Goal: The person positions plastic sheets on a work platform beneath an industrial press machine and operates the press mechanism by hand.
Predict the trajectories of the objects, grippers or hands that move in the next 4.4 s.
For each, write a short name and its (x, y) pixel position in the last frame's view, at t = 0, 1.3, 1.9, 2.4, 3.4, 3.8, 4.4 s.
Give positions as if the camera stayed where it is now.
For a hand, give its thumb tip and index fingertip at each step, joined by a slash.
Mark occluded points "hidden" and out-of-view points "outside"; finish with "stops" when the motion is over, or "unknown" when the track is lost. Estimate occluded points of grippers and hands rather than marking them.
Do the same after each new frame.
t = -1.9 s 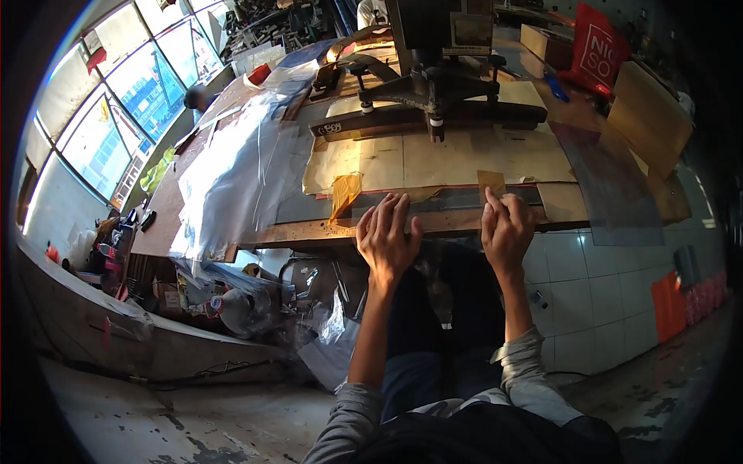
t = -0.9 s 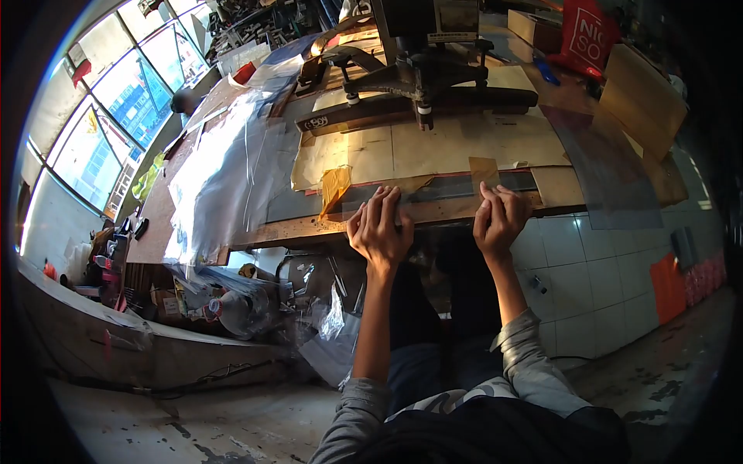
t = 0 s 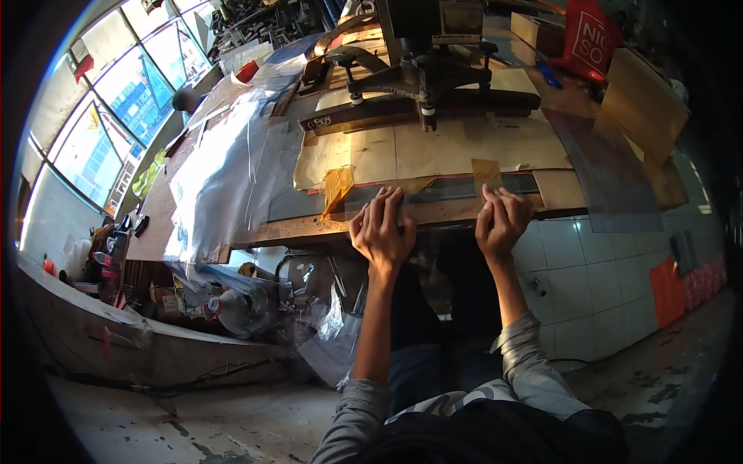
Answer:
clear plastic sheet: (437, 174) (430, 208) (455, 237) (433, 224) (418, 219) (410, 183) (407, 175)
left hand: (401, 209)/(399, 191) (371, 218)/(379, 204) (399, 314)/(408, 311) (401, 308)/(411, 298) (386, 280)/(397, 273) (373, 232)/(374, 214) (369, 141)/(358, 114)
right hand: (489, 202)/(486, 188) (482, 218)/(487, 199) (473, 169)/(471, 141) (474, 150)/(468, 140) (399, 189)/(395, 160) (392, 173)/(398, 142) (398, 163)/(399, 133)

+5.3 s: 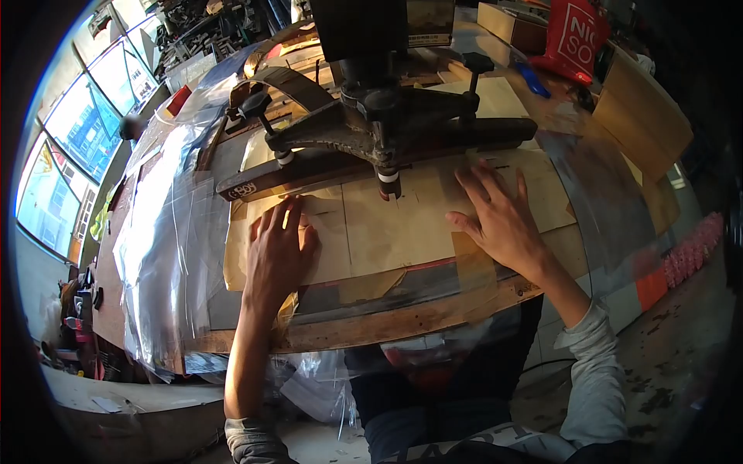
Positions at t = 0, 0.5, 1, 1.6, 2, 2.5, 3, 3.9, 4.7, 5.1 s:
clear plastic sheet: (401, 261) (393, 262) (391, 260) (382, 259) (386, 262) (389, 255) (392, 253) (395, 247) (378, 254) (377, 256)
left hand: (307, 230)/(300, 196) (308, 227)/(304, 199) (315, 233)/(300, 204) (316, 235)/(297, 198) (307, 238)/(302, 211) stops
right hand: (448, 218)/(465, 174) (453, 206)/(466, 168) (465, 206)/(470, 178) (460, 208)/(466, 173) (462, 206)/(466, 183) (464, 200)/(464, 185) (465, 197)/(463, 177) (467, 196)/(462, 169) (470, 192)/(458, 167) (471, 190)/(459, 167)

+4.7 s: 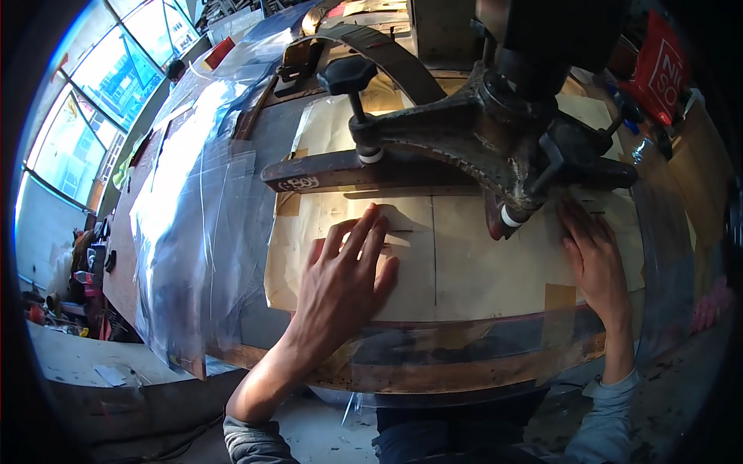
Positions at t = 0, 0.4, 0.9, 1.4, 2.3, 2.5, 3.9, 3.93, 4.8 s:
clear plastic sheet: (464, 296) (464, 297) (466, 297) (467, 300) (474, 302) (473, 303) (467, 302) (468, 301) (483, 294)
left hand: (389, 262)/(384, 223) (389, 263)/(382, 223) (390, 267)/(384, 229) (388, 262)/(384, 226) (413, 274)/(404, 261) (423, 300)/(415, 299) (393, 258)/(380, 215) (394, 258)/(381, 215) (384, 251)/(377, 210)
right hand: (569, 239)/(564, 207) (570, 237)/(565, 207) (570, 238)/(563, 205) (572, 236)/(565, 206) (580, 276)/(581, 266) (585, 299)/(593, 293) (569, 230)/(559, 211) (570, 231)/(561, 211) (573, 242)/(570, 219)

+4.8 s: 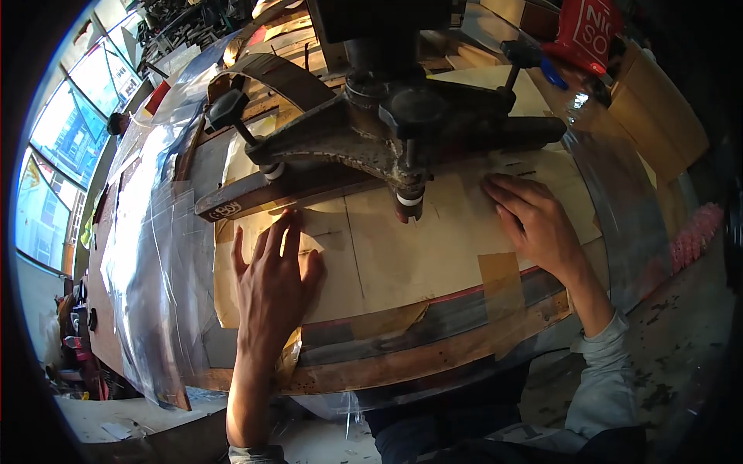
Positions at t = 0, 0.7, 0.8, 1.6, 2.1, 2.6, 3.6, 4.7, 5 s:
clear plastic sheet: (412, 278) (410, 277) (410, 277) (408, 273) (402, 278) (400, 278) (406, 270) (422, 304) (422, 304)
right hand: (501, 207)/(492, 185) (491, 203)/(482, 181) (491, 202)/(480, 179) (492, 199)/(480, 175) (495, 197)/(480, 175) (494, 195)/(479, 175) (495, 198)/(490, 181) (469, 360)/(481, 327) (468, 357)/(480, 323)

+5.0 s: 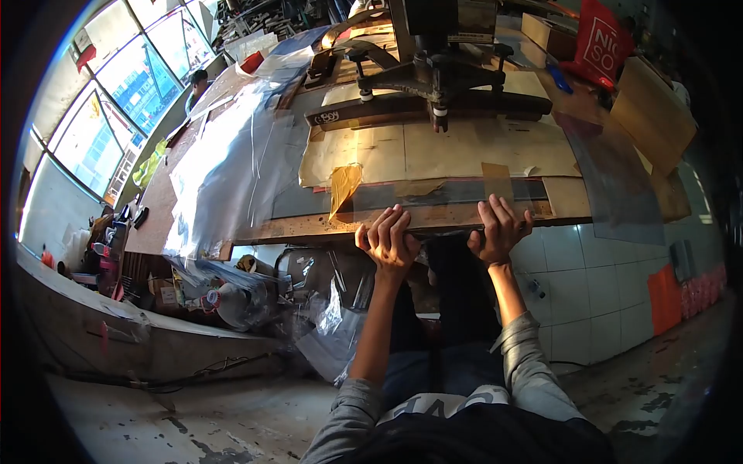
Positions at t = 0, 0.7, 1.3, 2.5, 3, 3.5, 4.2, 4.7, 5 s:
clear plastic sheet: (442, 179) (442, 179) (442, 179) (428, 207) (445, 244) (495, 296) (493, 290) (538, 292) (534, 277)
thin clear plastic offcut strip: hidden hidden hidden hidden hidden hidden (357, 242) (191, 203) hidden
left hand: (408, 230)/(404, 214) (407, 229)/(406, 214) (405, 231)/(405, 214) (349, 246)/(355, 232) (354, 197)/(367, 184) (366, 227)/(372, 216) (348, 238)/(341, 225) (177, 182)/(183, 187) (168, 182)/(155, 187)

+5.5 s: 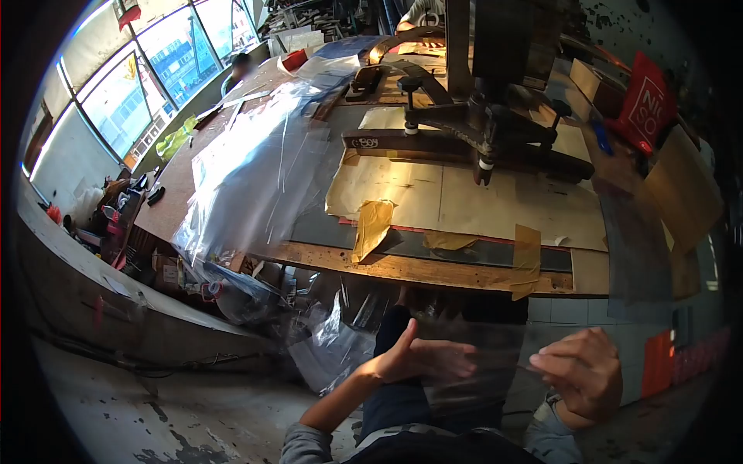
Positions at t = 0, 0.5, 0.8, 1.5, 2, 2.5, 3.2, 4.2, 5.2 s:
clear plastic sheet: (493, 365) (588, 315) (500, 320) (461, 264) (467, 244) (466, 237) (459, 240) (459, 237) (461, 227)
left hand: (419, 326)/(469, 346) (399, 226)/(430, 196) (393, 276)/(439, 254) (402, 236)/(398, 204) (398, 217)/(398, 201) (401, 207)/(402, 193) (399, 201)/(396, 188) (395, 203)/(396, 190) (456, 293)/(453, 272)
right hand: (542, 375)/(540, 356) (672, 358)/(686, 323) (569, 328)/(561, 301) (510, 285)/(520, 246) (513, 261)/(515, 231) (516, 248)/(519, 220) unknown

